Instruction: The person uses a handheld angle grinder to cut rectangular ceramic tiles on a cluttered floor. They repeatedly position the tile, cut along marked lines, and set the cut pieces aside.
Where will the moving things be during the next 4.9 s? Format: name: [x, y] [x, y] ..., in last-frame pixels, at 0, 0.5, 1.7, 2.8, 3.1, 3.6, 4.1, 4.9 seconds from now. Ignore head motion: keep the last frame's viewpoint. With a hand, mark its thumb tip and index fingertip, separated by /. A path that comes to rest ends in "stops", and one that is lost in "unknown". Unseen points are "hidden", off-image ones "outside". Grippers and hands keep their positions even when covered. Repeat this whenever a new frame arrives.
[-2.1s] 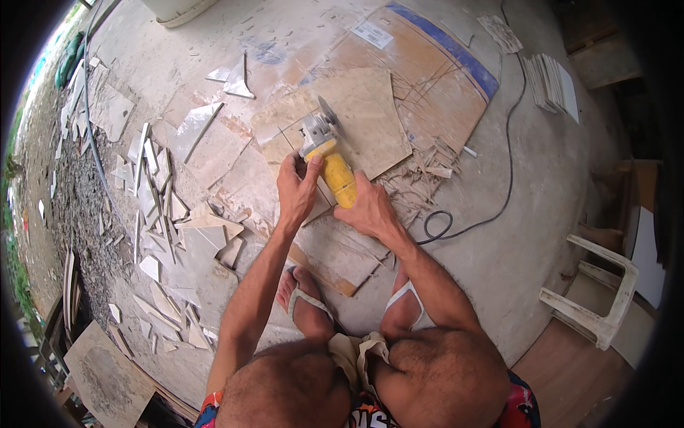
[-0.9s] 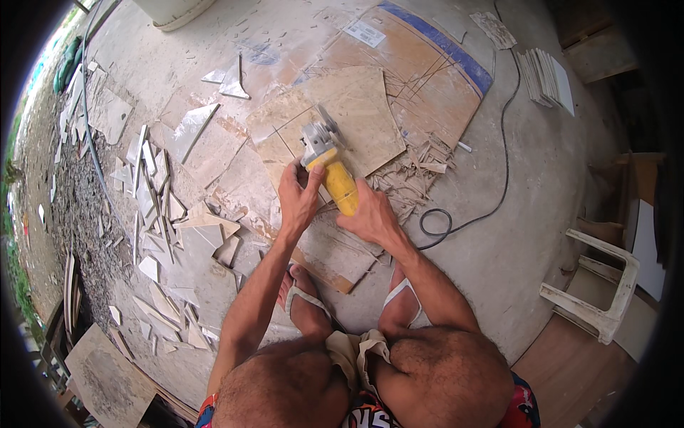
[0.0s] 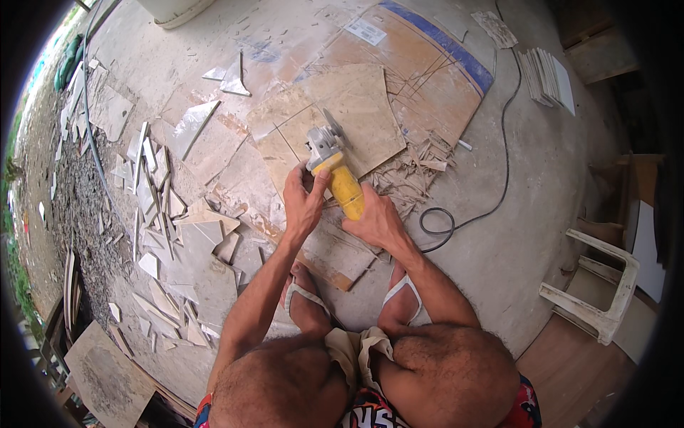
yellow angle grinder: [338, 174] [340, 177] [349, 191] [356, 201] [355, 199] [357, 203] [360, 209] [361, 209]
left hand: [327, 169]/[314, 164] [328, 173]/[314, 168] [338, 188]/[323, 181] [346, 200]/[329, 190] [343, 197]/[327, 186] [346, 201]/[328, 190] [350, 208]/[331, 196] [353, 210]/[334, 197]
right hand: [349, 218]/[363, 197] [350, 221]/[364, 200] [360, 234]/[374, 212] [366, 244]/[380, 223] [365, 243]/[378, 221] [366, 246]/[380, 225] [369, 251]/[383, 229] [372, 251]/[385, 229]

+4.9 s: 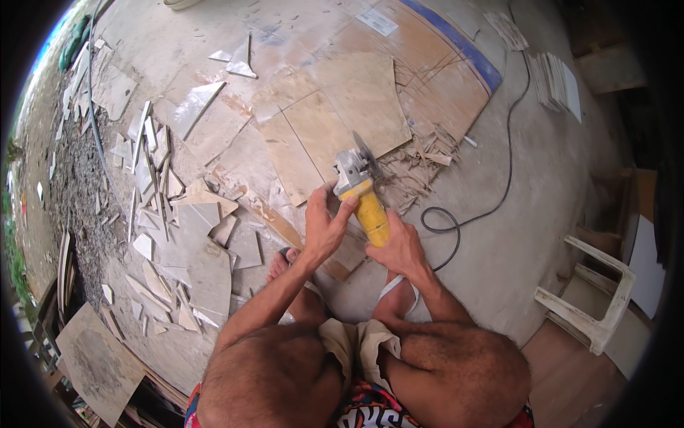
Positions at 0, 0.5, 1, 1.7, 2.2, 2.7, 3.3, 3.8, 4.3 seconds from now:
yellow angle grinder: [362, 198] [346, 170] [328, 136] [318, 123] [317, 121] [320, 125] [322, 129] [328, 139] [328, 139]
left hand: [354, 198]/[335, 184] [336, 165]/[319, 158] [315, 128]/[306, 131] [313, 112]/[302, 125] [312, 111]/[302, 124] [314, 112]/[304, 127] [315, 118]/[305, 132] [323, 130]/[310, 140] [323, 129]/[310, 140]
right hand: [370, 241]/[385, 220] [355, 214]/[370, 192] [336, 183]/[352, 161] [328, 171]/[343, 151] [327, 170]/[343, 150] [327, 173]/[343, 152] [330, 175]/[345, 155] [336, 188]/[352, 166] [336, 186]/[352, 167]

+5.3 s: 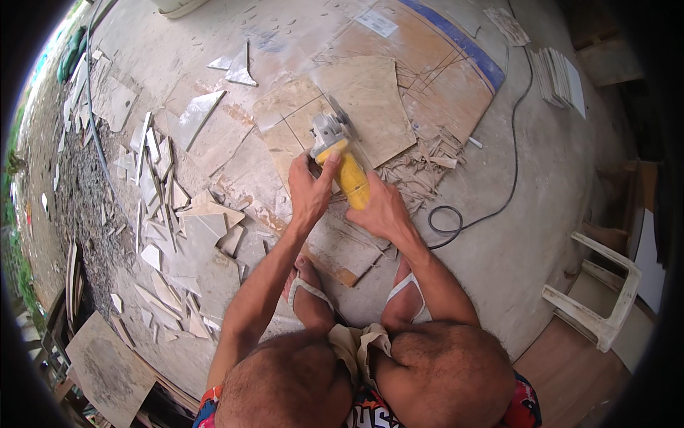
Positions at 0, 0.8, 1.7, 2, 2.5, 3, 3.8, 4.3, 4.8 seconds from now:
yellow angle grinder: [343, 163] [336, 154] [343, 165] [349, 173] [341, 159] [351, 174] [347, 167] [357, 187] [351, 174]
left hand: [336, 154]/[321, 155] [329, 145]/[319, 154] [334, 155]/[322, 162] [340, 166]/[324, 164] [332, 149]/[322, 161] [344, 170]/[327, 168] [339, 161]/[324, 164] [352, 182]/[330, 174] [343, 169]/[324, 165]
right hand: [352, 208]/[367, 184] [347, 202]/[362, 180] [350, 211]/[366, 189] [359, 220]/[374, 198] [351, 208]/[367, 185] [361, 222]/[376, 199] [358, 216]/[372, 193] [368, 233]/[383, 210] [362, 223]/[376, 202]

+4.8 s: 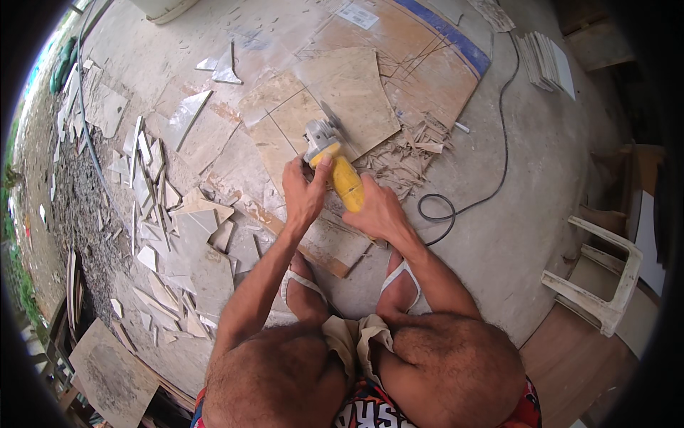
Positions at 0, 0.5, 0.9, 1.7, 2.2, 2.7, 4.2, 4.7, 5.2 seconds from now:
yellow angle grinder: [338, 165] [345, 177] [346, 179] [351, 184] [347, 180] [348, 180] [358, 198] [347, 181] [348, 185]
left hand: [329, 159]/[312, 157] [340, 174]/[320, 168] [337, 173]/[319, 168] [344, 182]/[321, 174] [341, 176]/[321, 171] [340, 177]/[318, 171] [350, 198]/[327, 183] [339, 179]/[319, 173] [340, 182]/[322, 174]
right hand: [350, 212]/[364, 191] [358, 223]/[373, 200] [359, 224]/[373, 201] [362, 229]/[376, 207] [359, 226]/[374, 204] [359, 226]/[373, 203] [370, 240]/[383, 218] [360, 225]/[373, 205] [360, 228]/[372, 208]

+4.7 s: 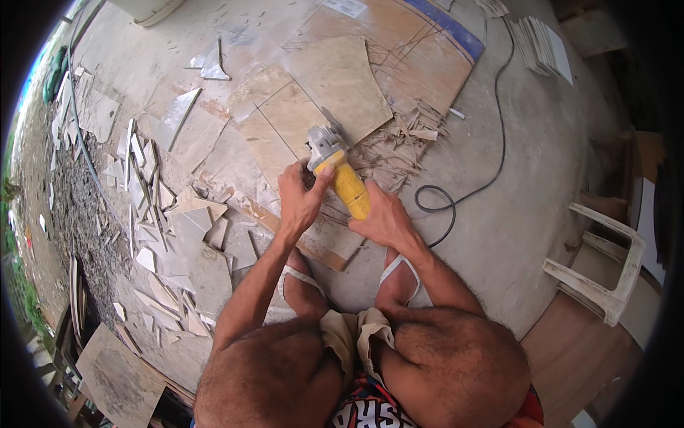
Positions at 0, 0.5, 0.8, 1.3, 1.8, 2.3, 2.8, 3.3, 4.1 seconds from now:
yellow angle grinder: [341, 172] [342, 176] [341, 177] [345, 180] [345, 182] [397, 94] [403, 82] [408, 86] [388, 82]
small rectangular beige tile piece: [293, 118] [293, 118] [293, 118] [293, 118] [293, 118] [304, 115] [296, 115] [274, 105] [468, 80]
left hand: [333, 170]/[313, 165] [333, 174]/[316, 166] [332, 175]/[313, 166] [334, 180]/[314, 169] [336, 185]/[314, 172] [333, 169]/[310, 121] [336, 157]/[331, 116] [243, 133]/[244, 115] [453, 35]/[439, 19]
right hand: [356, 217]/[368, 195] [356, 220]/[368, 199] [355, 221]/[367, 199] [357, 224]/[369, 202] [358, 227]/[370, 204] [394, 142]/[413, 127] [400, 126]/[421, 114] [403, 127]/[422, 115] [384, 130]/[403, 114]

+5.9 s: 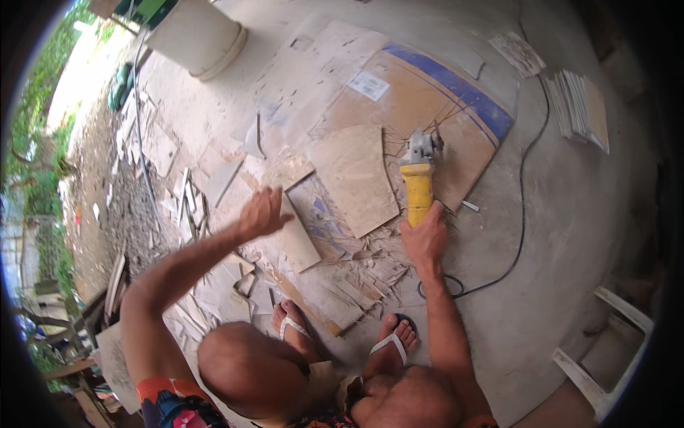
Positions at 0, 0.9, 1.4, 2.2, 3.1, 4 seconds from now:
yellow angle grinder: [419, 178] [441, 179] [438, 175] [422, 176] [448, 197] [465, 232]
large irregular beige tile: [352, 177] [354, 175] [357, 149] [357, 149] [341, 183] [360, 154]
left hand: [296, 213]/[287, 182] [324, 249]/[317, 230] [327, 222]/[319, 198] [314, 196]/[285, 177] [282, 200]/[274, 174] [334, 88]/[364, 74]
right hand: [412, 221]/[433, 210] [427, 221]/[449, 213] [425, 217]/[447, 208] [402, 225]/[430, 206] [426, 240]/[449, 228] [437, 274]/[462, 262]

